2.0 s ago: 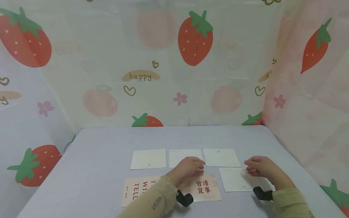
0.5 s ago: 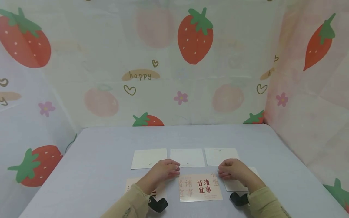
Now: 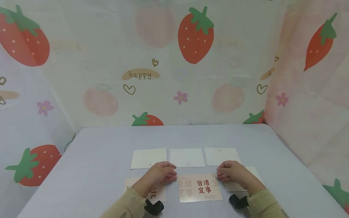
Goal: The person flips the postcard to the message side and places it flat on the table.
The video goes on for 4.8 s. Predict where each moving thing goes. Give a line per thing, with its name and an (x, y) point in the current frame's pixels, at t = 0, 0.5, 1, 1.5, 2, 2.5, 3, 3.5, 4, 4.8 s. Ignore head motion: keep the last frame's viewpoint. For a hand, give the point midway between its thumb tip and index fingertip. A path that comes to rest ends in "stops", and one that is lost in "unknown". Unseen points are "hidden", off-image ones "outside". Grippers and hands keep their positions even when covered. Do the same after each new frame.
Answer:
pink postcard with red Chinese characters: (200, 188) (200, 188) (200, 188) (198, 187) (198, 186) (198, 186) (197, 182) (196, 178) (195, 175) (194, 169)

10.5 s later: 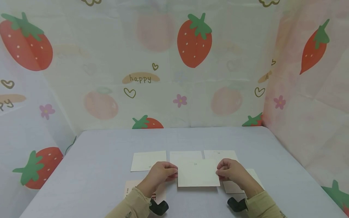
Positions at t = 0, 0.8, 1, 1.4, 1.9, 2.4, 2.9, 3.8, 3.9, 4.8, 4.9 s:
pink postcard with red Chinese characters: (198, 173) (200, 178) (199, 179) (200, 181) stops
left hand: (175, 166) (176, 170) (176, 171) (177, 173) (178, 173) (177, 174) (178, 172) (175, 168) (174, 168) (163, 166) (162, 167)
right hand: (212, 166) (213, 170) (213, 171) (213, 173) (214, 175) (214, 175) (214, 174) (211, 166) (210, 165) (190, 161) (187, 162)

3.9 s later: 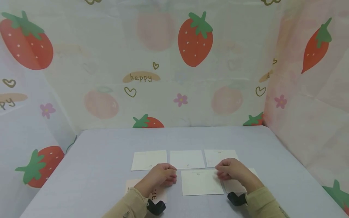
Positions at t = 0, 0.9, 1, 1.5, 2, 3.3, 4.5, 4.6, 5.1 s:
left hand: (174, 167) (164, 166) (163, 166) (156, 168) (142, 169) (125, 173) (131, 175) stops
right hand: (211, 165) (190, 161) (188, 161) (177, 162) (169, 167) (166, 172) stops

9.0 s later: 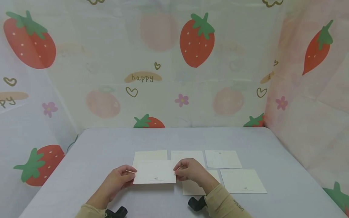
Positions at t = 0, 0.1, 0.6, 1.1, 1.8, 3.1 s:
pink TIME WILL TELL postcard: (155, 171) (155, 171) (157, 171) (158, 171) (157, 174) (158, 182)
right hand: (173, 167) (173, 168) (176, 167) (176, 167) (176, 169) (176, 176)

